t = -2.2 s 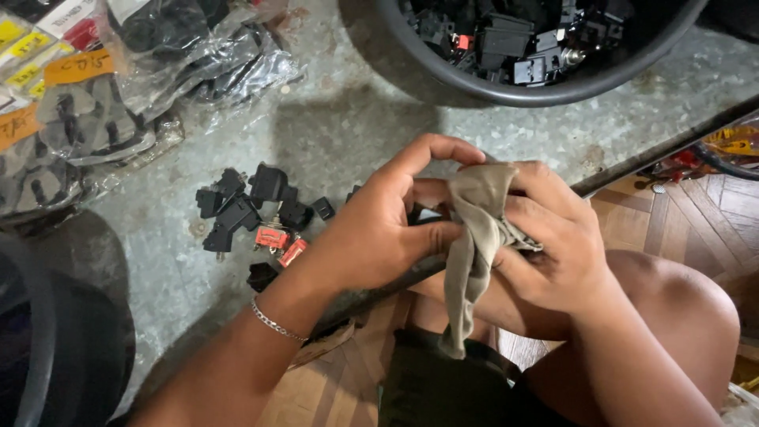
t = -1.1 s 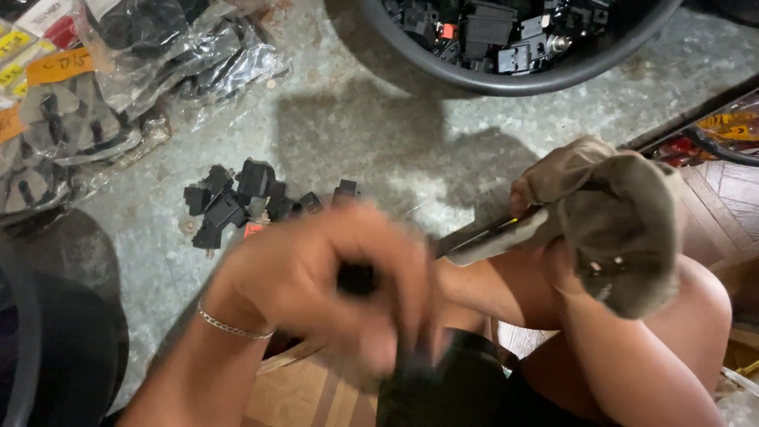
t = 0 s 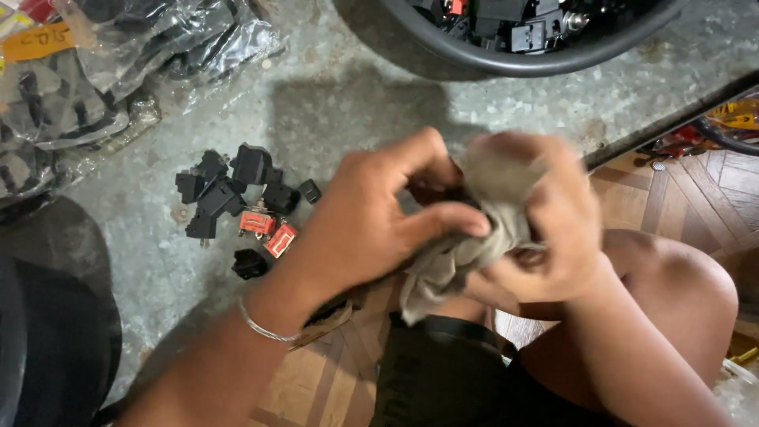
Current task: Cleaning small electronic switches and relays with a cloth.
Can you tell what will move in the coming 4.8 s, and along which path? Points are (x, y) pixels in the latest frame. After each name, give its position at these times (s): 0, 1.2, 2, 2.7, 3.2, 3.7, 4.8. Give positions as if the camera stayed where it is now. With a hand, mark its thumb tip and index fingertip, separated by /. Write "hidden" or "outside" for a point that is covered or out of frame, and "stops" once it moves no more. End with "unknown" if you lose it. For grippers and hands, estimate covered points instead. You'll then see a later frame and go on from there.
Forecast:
grey-beige cloth: (480, 225) (475, 228) (488, 203) (515, 234) (494, 248) (527, 270) (544, 189)
black rocker switch: (441, 190) hidden (456, 182) (455, 163) (485, 203) (541, 228) hidden
left hand: (486, 222)/(451, 196) (448, 222)/(466, 174) (459, 208)/(473, 164) (456, 192)/(451, 148) (474, 237)/(484, 187) (475, 227)/(465, 209) (356, 183)/(368, 165)
right hand: (460, 237)/(490, 206) (487, 225)/(499, 214) (489, 205)/(510, 186) (536, 257)/(532, 228) (508, 246)/(493, 222) (587, 237)/(588, 251) (620, 163)/(585, 138)

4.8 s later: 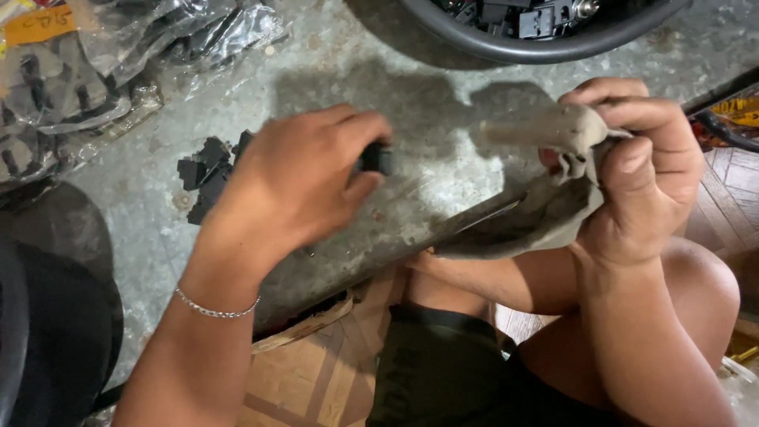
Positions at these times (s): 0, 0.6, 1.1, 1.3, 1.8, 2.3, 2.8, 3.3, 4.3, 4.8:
grey-beige cloth: (551, 178) (530, 166) (501, 182) (469, 197) (501, 208) (503, 214) (502, 229) (545, 225) (559, 229) (593, 195)
black rocker switch: (375, 158) (483, 170) (485, 218) (476, 215) (453, 209) (432, 203) (483, 205) (551, 184) (646, 191) (575, 66)
black switch with red button: (304, 177) (304, 177) (304, 177) (304, 177) (304, 177) (304, 177) (304, 177) (323, 176) (344, 174) (349, 166)
left hand: (359, 170)/(372, 152) (470, 204)/(506, 152) (470, 218)/(489, 201) (464, 231)/(473, 193) (471, 245)/(472, 215) (487, 236)/(469, 215) (468, 210)/(447, 223) (353, 153)/(340, 144) (321, 182)/(331, 159) (329, 181)/(335, 148)
right hand: (632, 152)/(596, 127) (554, 167)/(590, 120) (505, 205)/(504, 175) (513, 233)/(482, 202) (475, 234)/(490, 169) (426, 248)/(450, 193) (506, 210)/(474, 171) (559, 213)/(548, 168) (693, 170)/(679, 167) (685, 84)/(637, 23)

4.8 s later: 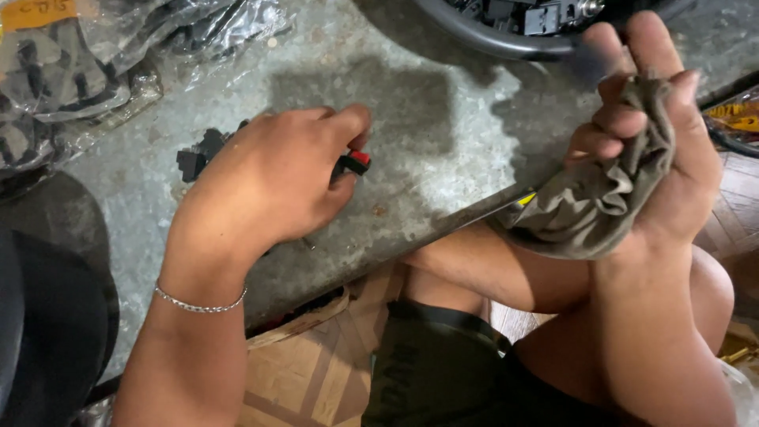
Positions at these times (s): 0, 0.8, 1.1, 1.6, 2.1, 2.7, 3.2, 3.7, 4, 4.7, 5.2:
grey-beige cloth: (599, 196) (481, 184) (476, 188) (582, 235) (608, 206) (575, 184) (487, 174) (525, 168) (516, 180) (539, 177) (546, 195)
black rocker switch: (586, 65) (461, 131) (456, 129) (681, 206) hidden hidden hidden hidden hidden hidden hidden
black switch with red button: (355, 161) (407, 82) (406, 91) (408, 114) (437, 139) hidden hidden hidden hidden (492, 175) (494, 196)
black switch with red button: hidden (398, 121) (389, 118) (375, 115) (397, 134) (463, 189) (423, 148) (445, 163) (444, 165) (441, 170) (439, 174)
left hand: (334, 176)/(341, 142) (384, 109)/(420, 86) (384, 97)/(414, 76) (396, 130)/(423, 105) (432, 161)/(447, 119) (503, 226)/(503, 205) (461, 167)/(478, 151) (473, 181)/(481, 150) (473, 183)/(502, 152) (477, 172)/(465, 169) (485, 205)/(479, 199)
right hand: (697, 86)/(650, 24) (466, 173)/(470, 158) (460, 176)/(448, 153) (704, 165)/(693, 186) (630, 116)/(652, 74) (675, 96)/(685, 52) (461, 184)/(464, 115) (510, 155)/(530, 117) (503, 186)/(535, 124) (535, 194)/(523, 139) (496, 202)/(515, 178)

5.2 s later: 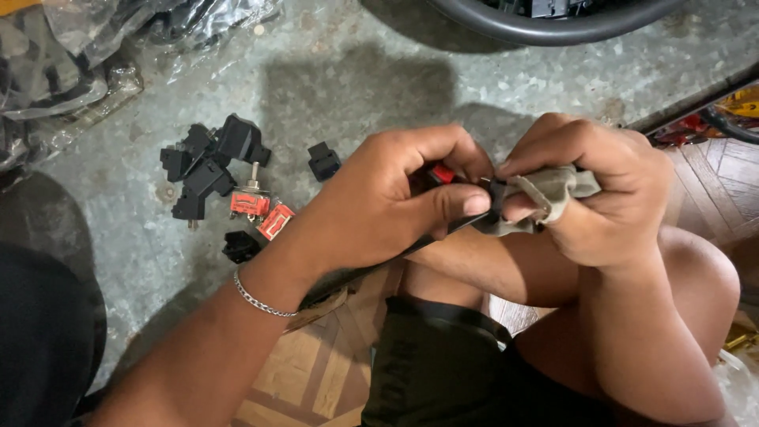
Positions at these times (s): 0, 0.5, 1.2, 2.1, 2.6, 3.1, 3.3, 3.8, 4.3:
grey-beige cloth: (548, 192) (569, 187) (537, 205) (572, 216) (605, 170) (487, 164) (474, 180) (472, 178) (489, 171)
black switch with red button: (496, 196) (507, 198) (495, 145) (621, 139) hidden hidden hidden hidden hidden
black switch with red button: (439, 174) (443, 175) (417, 145) (435, 183) (439, 142) hidden hidden hidden hidden
left hand: (488, 206)/(479, 199) (485, 194)/(486, 199) (470, 160)/(466, 149) (473, 199)/(474, 193) (423, 182)/(474, 129) (437, 206)/(486, 78) (452, 206)/(492, 69) (451, 217)/(506, 79) (446, 189)/(467, 104)
right hand: (496, 200)/(516, 175) (518, 185)/(545, 160) (506, 207)/(498, 170) (683, 158)/(647, 183) (674, 159)/(635, 86) (495, 193)/(514, 145) (476, 198)/(471, 141) (465, 190)/(502, 175) (483, 190)/(496, 137)

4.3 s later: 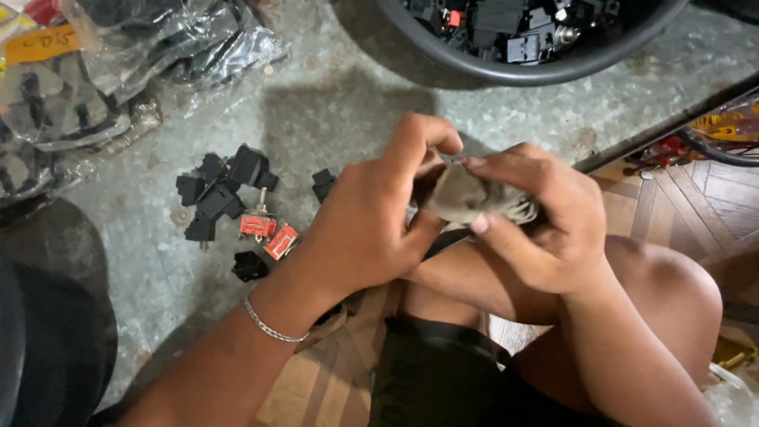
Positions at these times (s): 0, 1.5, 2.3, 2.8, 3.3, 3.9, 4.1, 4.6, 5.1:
grey-beige cloth: (474, 198) (504, 224) (519, 232) (509, 217) (561, 218) (485, 178) (469, 210) (471, 203) (477, 198)
black rocker switch: (323, 184) (323, 184) (399, 186) (392, 206) (459, 226) hidden hidden hidden hidden
black rocker switch: (249, 266) (249, 266) (249, 266) (249, 266) (249, 266) (249, 266) (249, 266) (249, 266) (324, 259)
orange toggle switch: (281, 242) (281, 242) (384, 213) hidden hidden (342, 217) stops
bunch of black switches: (223, 190) (223, 190) (369, 140) (294, 152) (305, 154) stops
left hand: (435, 216)/(448, 142) (297, 203)/(244, 105) (419, 227)/(405, 172) (386, 221)/(402, 186) (437, 216)/(457, 204) (464, 311)/(502, 308) (470, 382)/(478, 379) (333, 340)/(352, 318) (355, 269)/(334, 241)
right hand: (470, 216)/(479, 168) (488, 207)/(482, 190) (492, 214)/(490, 205) (505, 207)/(547, 208) (585, 185)/(604, 186) (492, 148)/(507, 158) (483, 176)/(498, 181) (490, 169)/(499, 175) (506, 169)/(508, 170)

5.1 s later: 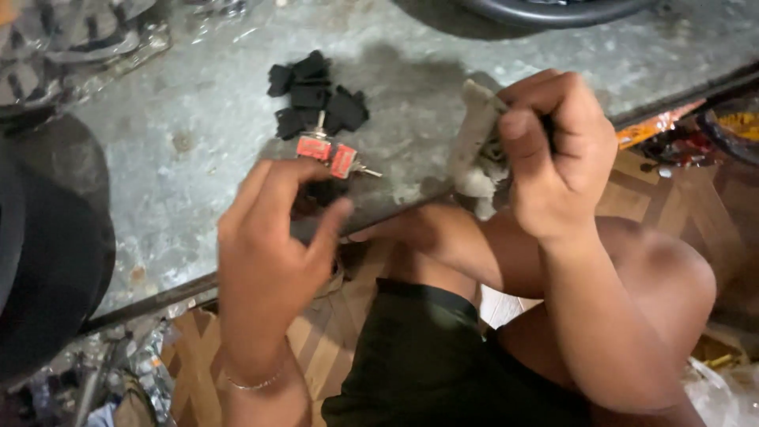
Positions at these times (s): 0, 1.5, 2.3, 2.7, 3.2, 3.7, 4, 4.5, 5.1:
grey-beige cloth: (480, 148) (495, 158) (506, 161) (530, 154) (569, 182) (585, 166) (586, 157) (535, 158) (475, 95)
black rocker switch: (323, 192) hidden (465, 178) (495, 123) (537, 164) hidden hidden hidden hidden
orange toggle switch: (343, 161) (343, 161) (343, 161) (343, 161) (343, 161) (343, 161) (343, 161) (343, 161) (362, 163)
bunch of black switches: (312, 97) (312, 97) (312, 97) (312, 97) (312, 97) (312, 97) (312, 97) (323, 97) (275, 61)
left hand: (352, 203)/(333, 171) (472, 168)/(492, 126) (481, 177)/(499, 121) (489, 151)/(481, 114) (521, 193)/(516, 165) (492, 163)/(497, 148) (496, 164)/(502, 146) (297, 89)/(326, 69) (339, 165)/(351, 158)
right hand: (511, 118)/(514, 121) (482, 168)/(477, 120) (511, 145)/(488, 96) (544, 130)/(554, 98) (573, 168)/(566, 154) (616, 120)/outside (622, 107)/(630, 50) (554, 118)/(581, 124) (493, 119)/(499, 37)

